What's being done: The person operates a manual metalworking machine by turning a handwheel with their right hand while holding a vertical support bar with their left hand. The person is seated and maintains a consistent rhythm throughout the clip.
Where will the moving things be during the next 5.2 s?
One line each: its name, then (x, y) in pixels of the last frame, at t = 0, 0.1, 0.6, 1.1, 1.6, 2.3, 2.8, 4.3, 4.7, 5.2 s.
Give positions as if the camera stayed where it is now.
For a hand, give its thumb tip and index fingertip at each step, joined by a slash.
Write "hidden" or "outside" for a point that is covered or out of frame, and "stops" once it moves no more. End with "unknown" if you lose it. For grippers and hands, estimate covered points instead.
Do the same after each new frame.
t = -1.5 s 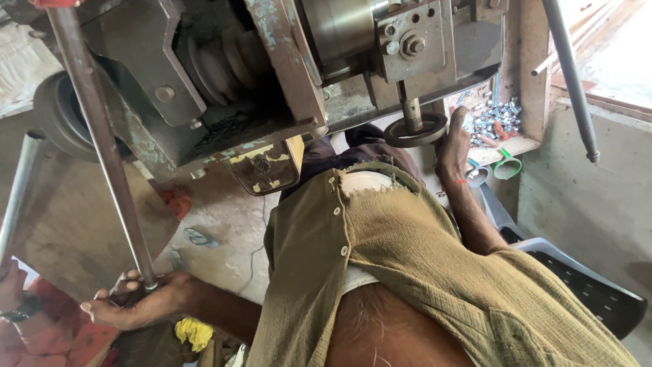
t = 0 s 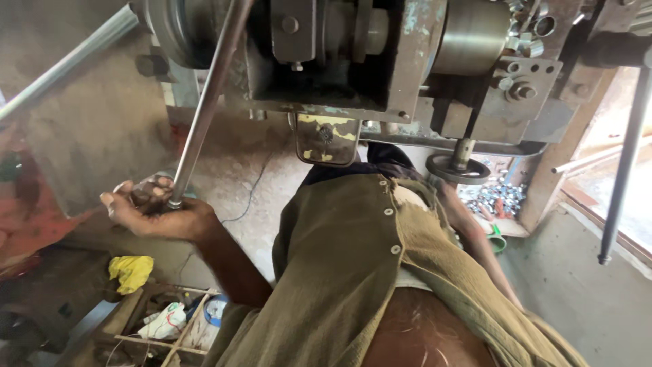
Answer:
black metal handwheel: (457, 168) (450, 162) (407, 147) (414, 151) (425, 156) (421, 156) (423, 157) stops
left hand: (110, 201)/(131, 190) (115, 217)/(132, 200) (76, 287)/(39, 290) (63, 282)/(43, 274) (48, 245)/(67, 229) (43, 238)/(67, 227) (47, 236)/(71, 227) (108, 219)/(66, 237) (57, 251)/(64, 228) (49, 244)/(63, 228)
right hand: (443, 195)/(436, 188) (436, 175)/(429, 164) (410, 168)/(407, 162) (448, 147)/(423, 154) (479, 149)/(439, 156) (443, 158)/(429, 173) (418, 187)/(407, 186) (457, 154)/(430, 160) (483, 150)/(443, 160) (484, 154)/(455, 138)

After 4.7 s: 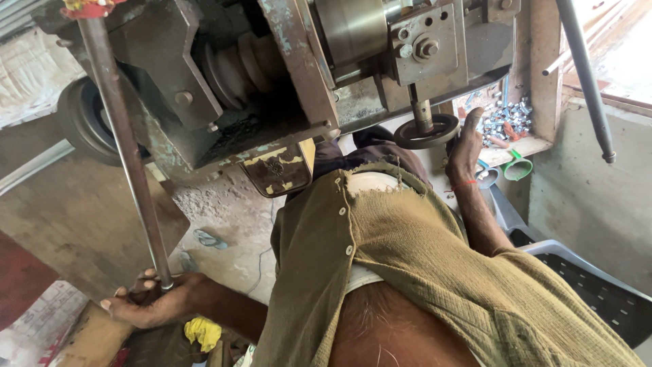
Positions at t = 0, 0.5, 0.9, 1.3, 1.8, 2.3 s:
left hand: (112, 312)/(114, 291) (105, 308)/(114, 290) (112, 308)/(104, 291) (105, 306)/(101, 290) (155, 272)/(121, 300) (108, 308)/(114, 289)
right hand: (482, 112)/(444, 132) (483, 117)/(451, 107) (441, 138)/(427, 147) (444, 147)/(431, 152) (409, 138)/(407, 136) (432, 139)/(428, 130)

